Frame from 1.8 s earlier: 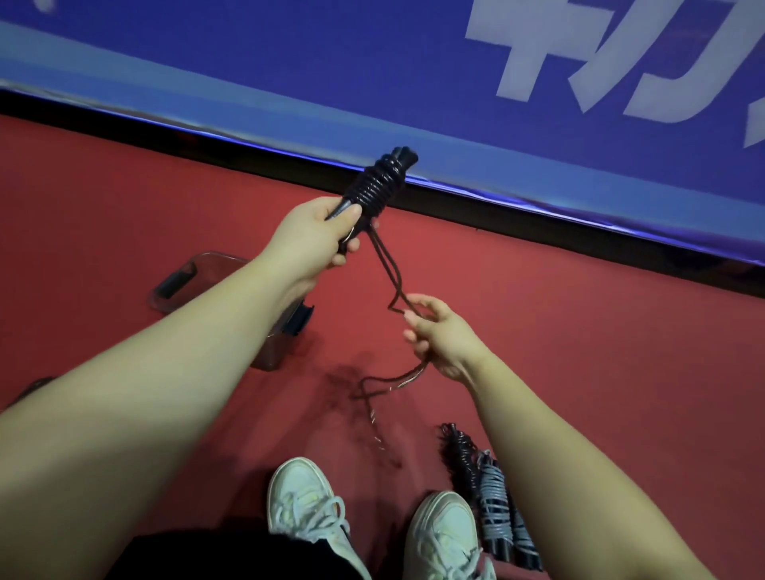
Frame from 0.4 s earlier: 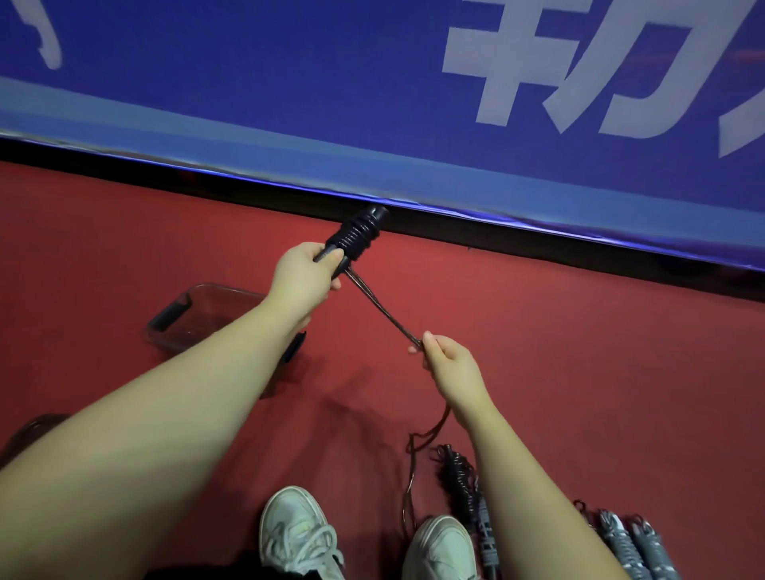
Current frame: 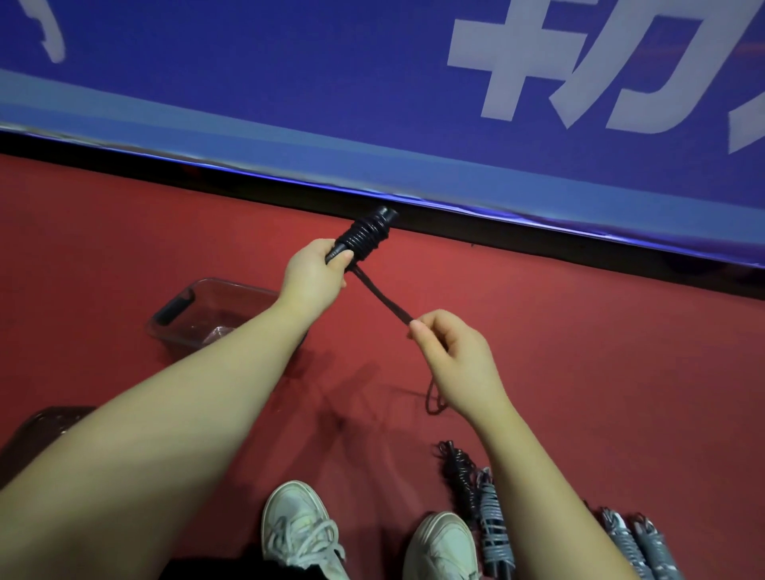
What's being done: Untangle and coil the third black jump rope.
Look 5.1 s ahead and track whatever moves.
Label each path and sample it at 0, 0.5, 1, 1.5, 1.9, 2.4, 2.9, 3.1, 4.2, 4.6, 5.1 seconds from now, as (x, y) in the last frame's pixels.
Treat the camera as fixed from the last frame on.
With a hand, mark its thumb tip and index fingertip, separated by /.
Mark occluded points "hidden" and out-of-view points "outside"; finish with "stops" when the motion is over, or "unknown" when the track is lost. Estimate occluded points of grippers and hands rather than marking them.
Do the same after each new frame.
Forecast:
black jump rope: (362, 237) (401, 345) (445, 326) (389, 270) (387, 269) (368, 263) (397, 327) (415, 371) (420, 294) (422, 301) (410, 280)
left hand: (343, 248)/(344, 244) (377, 333)/(365, 323) (404, 305)/(397, 304) (351, 261)/(345, 263) (356, 261)/(348, 262) (333, 257)/(330, 261) (372, 309)/(368, 306) (391, 343)/(384, 340) (383, 302)/(378, 292) (390, 311)/(385, 301) (386, 299)/(374, 293)
right hand: (412, 324)/(413, 342) (406, 259)/(397, 251) (417, 339)/(419, 339) (382, 343)/(375, 331) (398, 327)/(403, 336) (421, 358)/(415, 385) (409, 276)/(415, 265) (421, 294)/(428, 297) (405, 350)/(408, 337) (418, 330)/(411, 342) (428, 349)/(423, 340)

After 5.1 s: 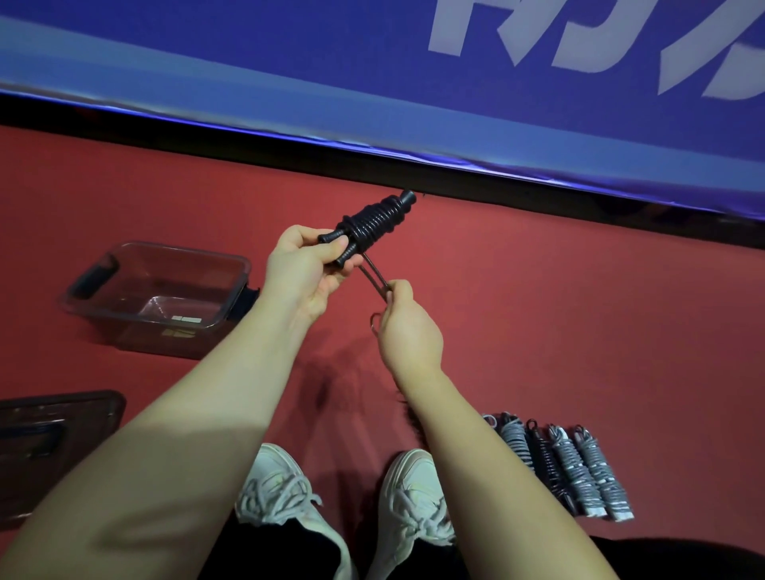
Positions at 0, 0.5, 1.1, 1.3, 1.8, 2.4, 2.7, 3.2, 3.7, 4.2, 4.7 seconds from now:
black jump rope: (368, 226) (373, 247) (440, 317) (441, 224) (386, 239) (369, 288) (364, 277) (348, 259) (318, 258) (326, 262) (327, 277)
left hand: (343, 248)/(330, 241) (340, 256)/(333, 247) (394, 310)/(395, 294) (396, 245)/(383, 228) (358, 252)/(350, 246) (370, 264)/(367, 266) (364, 248)/(370, 251) (354, 309)/(341, 271) (332, 290)/(311, 246) (332, 293)/(319, 248) (330, 301)/(342, 278)
right hand: (391, 298)/(385, 289) (368, 294)/(389, 296) (405, 268)/(410, 284) (399, 270)/(392, 285) (382, 301)/(401, 303) (373, 301)/(368, 307) (361, 297)/(360, 315) (348, 256)/(337, 275) (346, 253)/(349, 280) (378, 259)/(378, 286) (358, 263)/(364, 274)

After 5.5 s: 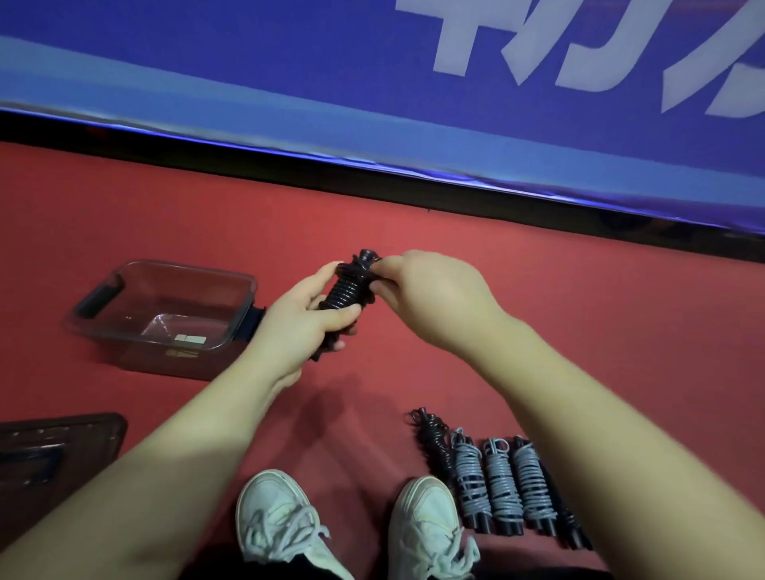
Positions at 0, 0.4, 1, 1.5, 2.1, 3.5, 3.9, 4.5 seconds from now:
black jump rope: (345, 294) (364, 289) (339, 289) (347, 316) (376, 311) (364, 370) (363, 387) (362, 384)
left hand: (360, 312)/(351, 259) (373, 310)/(369, 251) (344, 310)/(331, 251) (347, 332)/(354, 307) (383, 333)/(375, 277) (376, 383)/(362, 325) (374, 401)/(371, 343) (357, 403)/(366, 361)
right hand: (369, 275)/(365, 269) (428, 282)/(432, 263) (374, 302)/(380, 239) (355, 300)/(324, 260) (437, 260)/(416, 259) (384, 354)/(372, 364) (380, 373)/(372, 365) (378, 366)/(374, 352)

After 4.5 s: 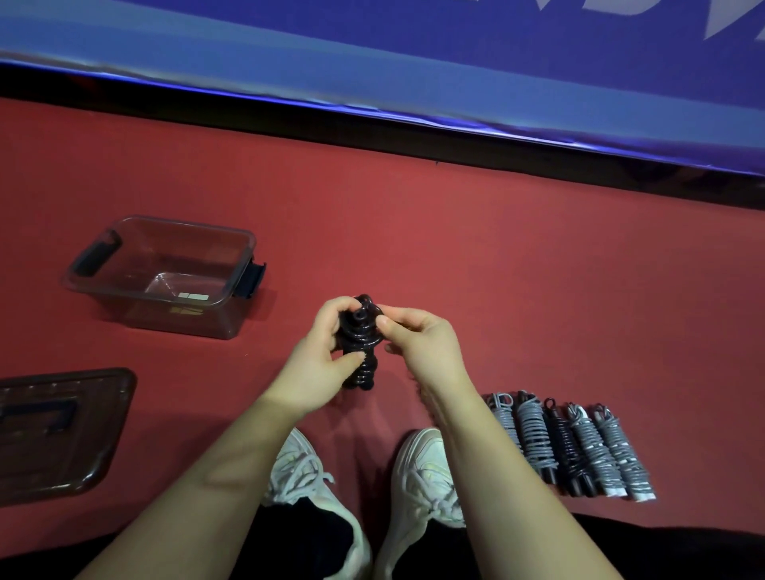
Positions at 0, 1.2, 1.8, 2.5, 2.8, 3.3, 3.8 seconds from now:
black jump rope: (360, 337) (374, 380) (368, 385) stops
left hand: (356, 357)/(364, 314) (366, 357)/(369, 358) (358, 369)/(365, 362) (358, 376)/(362, 375) (359, 377)/(367, 370) (359, 377)/(364, 370) (360, 370)/(349, 353)
right hand: (377, 320)/(372, 304) (378, 366)/(374, 359) (376, 379)/(373, 372) (372, 386)/(371, 380) (374, 382)/(373, 380) (375, 380)/(381, 372) (374, 376)/(367, 365)

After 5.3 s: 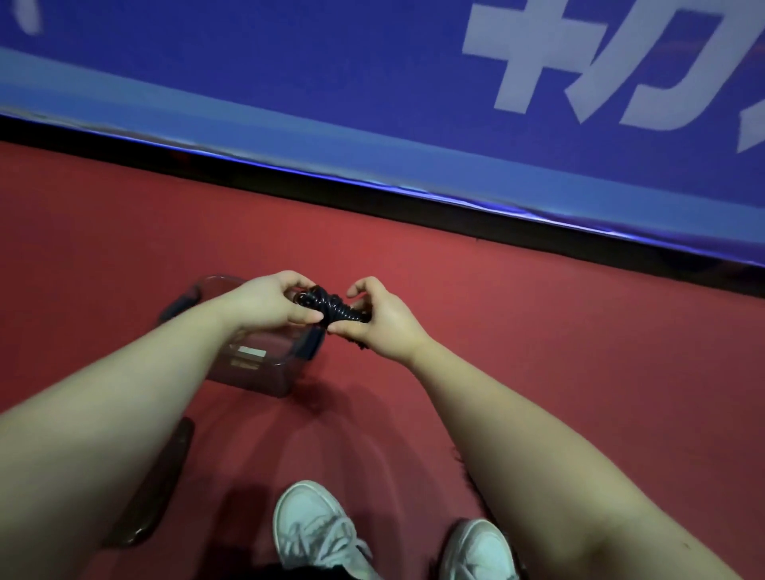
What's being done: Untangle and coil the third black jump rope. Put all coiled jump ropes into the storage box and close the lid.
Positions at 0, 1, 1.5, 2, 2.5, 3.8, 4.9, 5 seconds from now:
black jump rope: (331, 310) (248, 326) (239, 326) (245, 341) stops
black jump rope: (494, 466) (494, 466) (494, 466) (494, 466) (494, 466) (467, 419) (246, 329) (246, 329)
left hand: (319, 322)/(320, 295) (227, 326)/(234, 315) (226, 329)/(235, 317) (265, 310)/(261, 258) (425, 368)/(427, 307) (450, 434)/(458, 401) (233, 354)/(231, 331) (232, 357)/(230, 331)
right hand: (327, 327)/(349, 297) (262, 333)/(264, 323) (254, 331)/(252, 324) (284, 321)/(281, 279) (469, 373)/(476, 321) (479, 443)/(475, 428) (257, 337)/(259, 339) (256, 337)/(259, 337)

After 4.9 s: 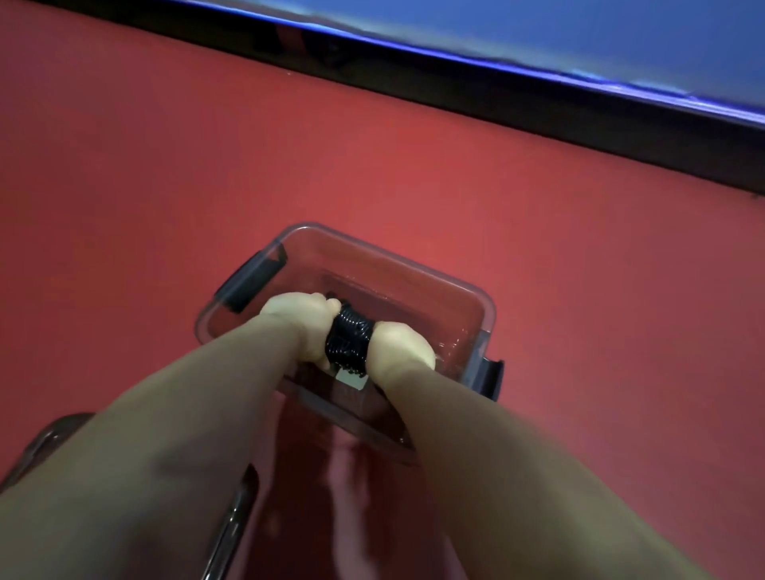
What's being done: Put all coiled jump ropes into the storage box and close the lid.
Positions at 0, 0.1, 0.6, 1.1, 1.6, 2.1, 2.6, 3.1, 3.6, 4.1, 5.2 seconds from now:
gray jump rope with black handles: outside outside outside outside outside outside outside (484, 418) (324, 375) (321, 379) hidden
left hand: (327, 365)/(328, 321) (325, 368)/(327, 320) (369, 364)/(360, 237) outside outside outside outside (430, 419)/(454, 333) (289, 380)/(308, 348) (325, 344)/(316, 323) outside
right hand: (369, 347)/(369, 345) (367, 348)/(371, 343) (394, 373)/(418, 268) outside outside outside outside (499, 478)/(500, 368) (347, 394)/(343, 355) (370, 361)/(368, 310) outside

